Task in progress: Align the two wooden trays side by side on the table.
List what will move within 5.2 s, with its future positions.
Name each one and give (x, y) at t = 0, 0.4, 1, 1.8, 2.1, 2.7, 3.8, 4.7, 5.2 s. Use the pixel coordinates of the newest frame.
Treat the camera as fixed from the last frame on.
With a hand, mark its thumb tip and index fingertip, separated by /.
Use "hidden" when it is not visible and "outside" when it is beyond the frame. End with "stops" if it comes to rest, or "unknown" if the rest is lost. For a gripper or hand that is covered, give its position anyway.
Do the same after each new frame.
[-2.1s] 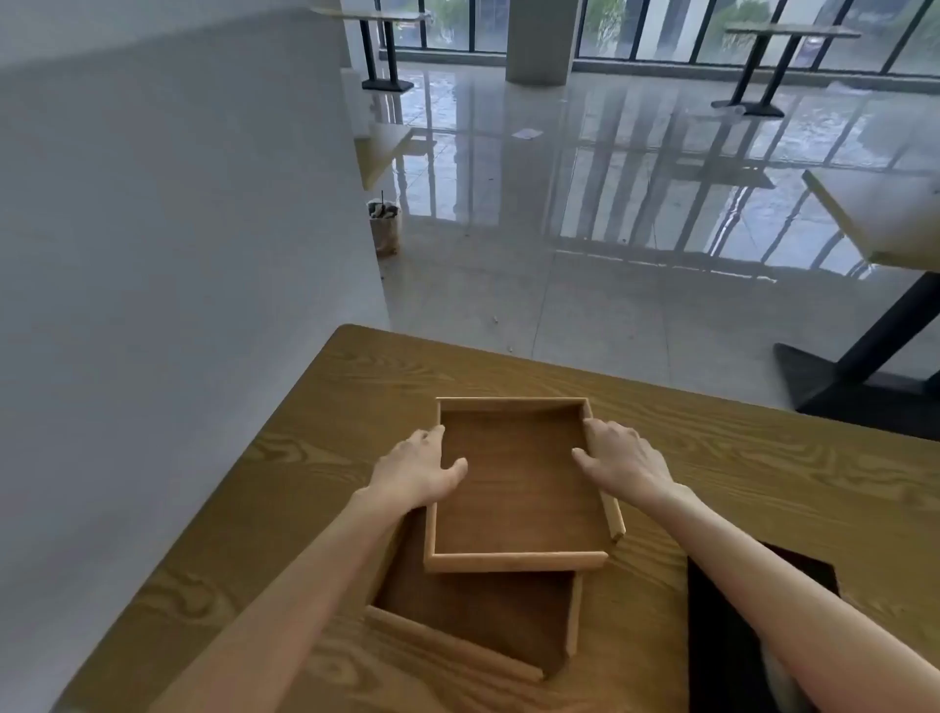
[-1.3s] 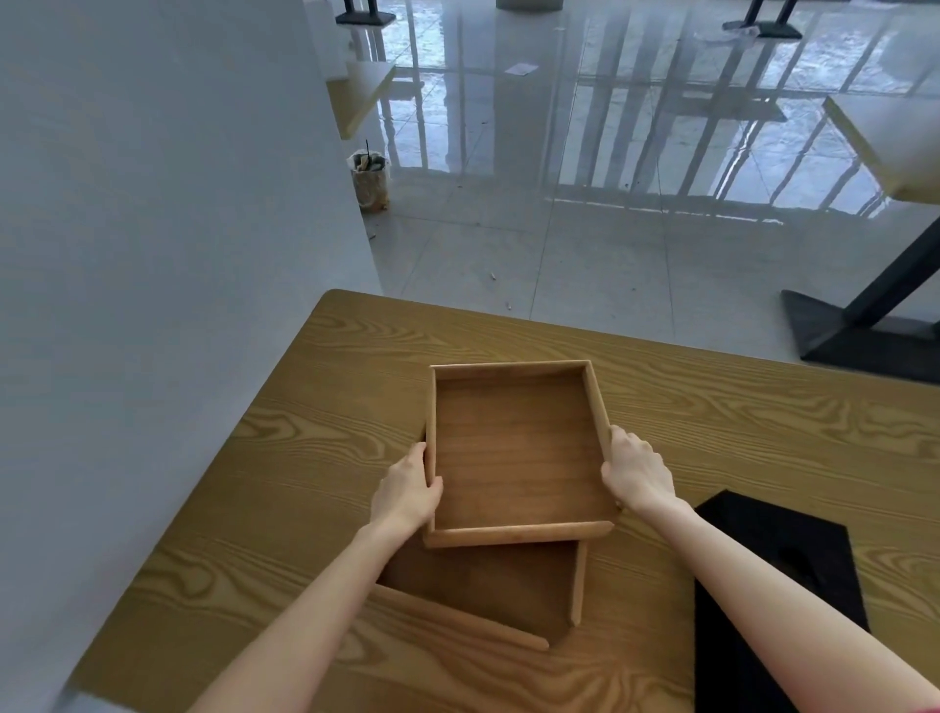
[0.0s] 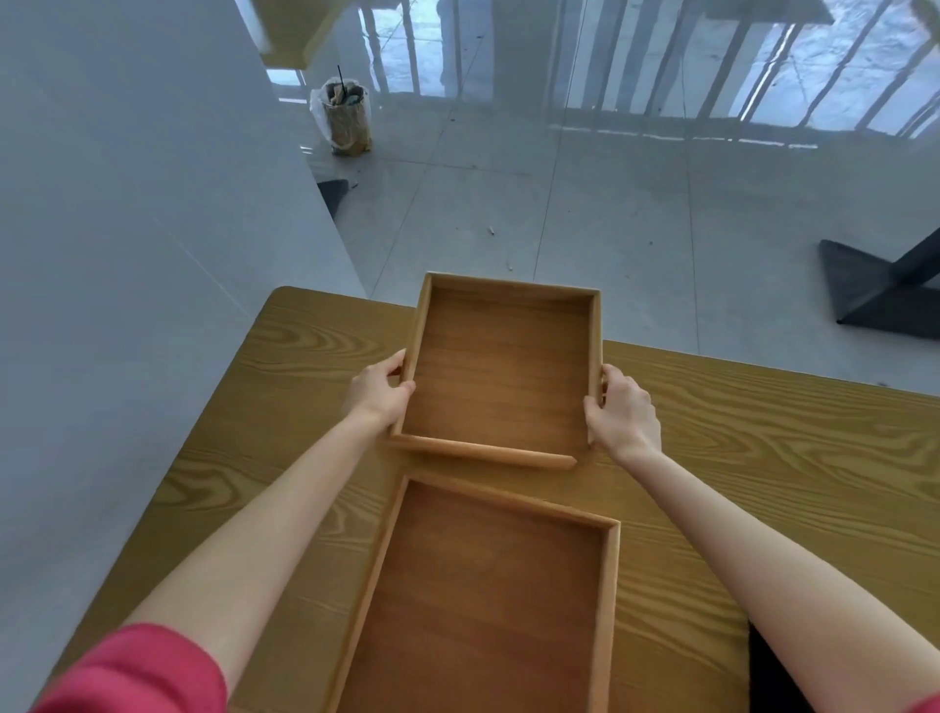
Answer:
square wooden tray: (502, 370) (502, 386) (500, 405) stops
square wooden tray: (482, 610) (482, 610) (482, 610) (482, 610) (482, 610) (482, 572) (540, 541) (650, 429) (686, 429)
left hand: (410, 377)/(402, 346) (409, 393)/(401, 362) (399, 408)/(392, 375) (403, 410)/(393, 373) (402, 447)/(374, 412) (380, 613)/(348, 559) (420, 611)/(405, 545) (576, 434)/(556, 387) (626, 425)/(605, 387)
right hand: (591, 395)/(604, 366) (590, 413)/(605, 379) (588, 437)/(604, 399) (582, 433)/(605, 394) (577, 468)/(607, 429) (581, 626)/(617, 556) (705, 617)/(734, 531) (810, 450)/(834, 389) (836, 444)/(855, 393)

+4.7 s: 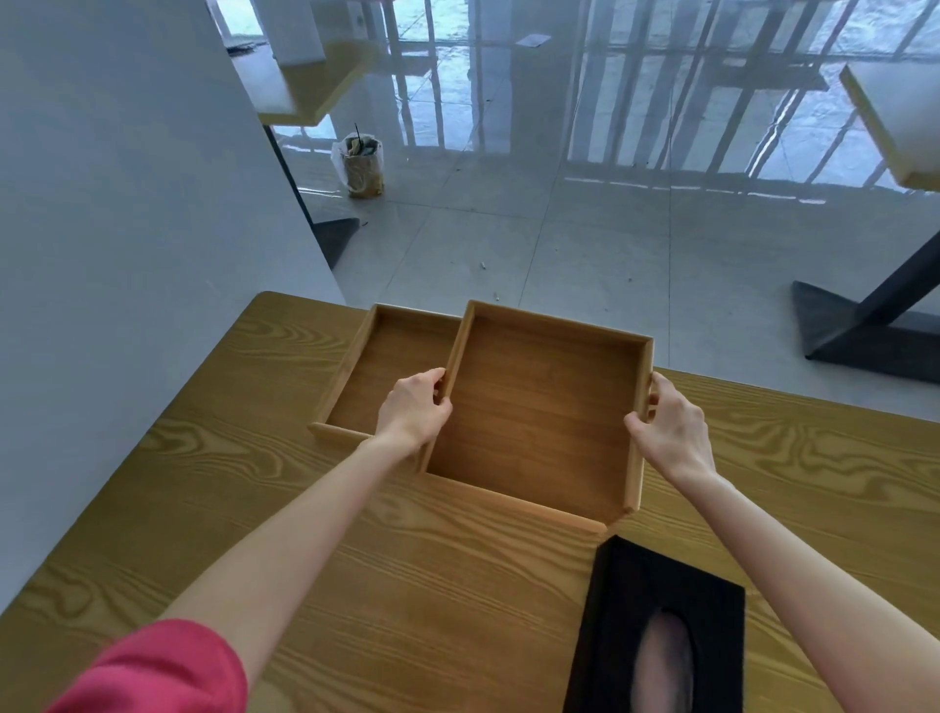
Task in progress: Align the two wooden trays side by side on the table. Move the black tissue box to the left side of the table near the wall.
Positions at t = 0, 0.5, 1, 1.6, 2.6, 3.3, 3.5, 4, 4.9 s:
square wooden tray: (398, 376) (398, 376) (398, 376) (398, 376) (418, 377) stops
square wooden tray: (543, 412) (581, 414) (585, 425) (583, 426) stops
black tissue box: (662, 650) (662, 650) (662, 650) (662, 650) (662, 650) (662, 650) (662, 650) (662, 650) (635, 680)
left hand: (447, 392)/(440, 360) (497, 394)/(490, 366) (508, 400)/(504, 383) (495, 407)/(491, 376) (448, 455)/(469, 431) (453, 471)/(460, 434) (457, 477)/(458, 435) (566, 610)/(540, 540) (618, 687)/(579, 632)
right hand: (631, 413)/(656, 368) (667, 417)/(689, 378) (672, 424)/(677, 398) (603, 435)/(620, 393) (550, 481)/(508, 456) (529, 491)/(510, 443) (529, 494)/(518, 443) (593, 561)/(589, 503) (652, 622)/(611, 545)

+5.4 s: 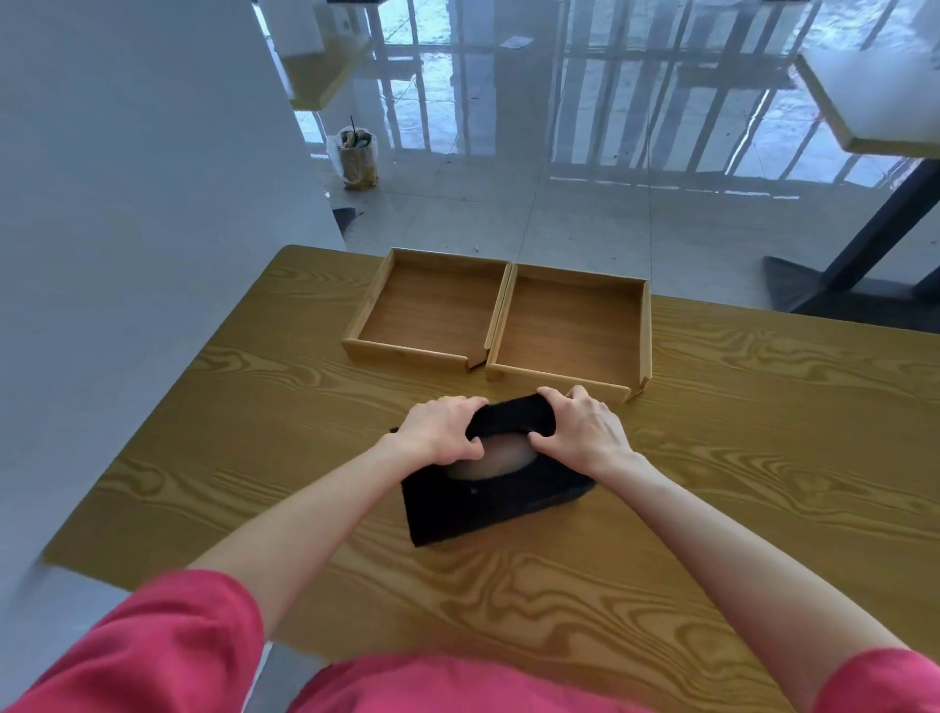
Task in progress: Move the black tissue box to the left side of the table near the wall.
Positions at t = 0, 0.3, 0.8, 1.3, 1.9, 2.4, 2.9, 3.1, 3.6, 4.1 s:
black tissue box: (492, 463) (464, 457) (464, 456) (463, 455) (375, 407) (294, 366) (272, 378) (273, 380) (285, 376) (308, 289)
left hand: (482, 435)/(490, 391) (448, 428)/(461, 385) (434, 467)/(393, 399) (416, 515)/(363, 433) (301, 457)/(263, 375) (211, 394)/(187, 332) (187, 400)/(170, 350) (198, 404)/(178, 344) (222, 391)/(236, 354) (254, 301)/(267, 270)
right hand: (527, 428)/(540, 382) (496, 428)/(519, 386) (496, 458)/(537, 393) (500, 504)/(537, 421) (386, 447)/(424, 367) (282, 393)/(321, 328) (255, 402)/(302, 343) (258, 408)/(283, 341) (277, 406)/(270, 365) (297, 306)/(299, 269)

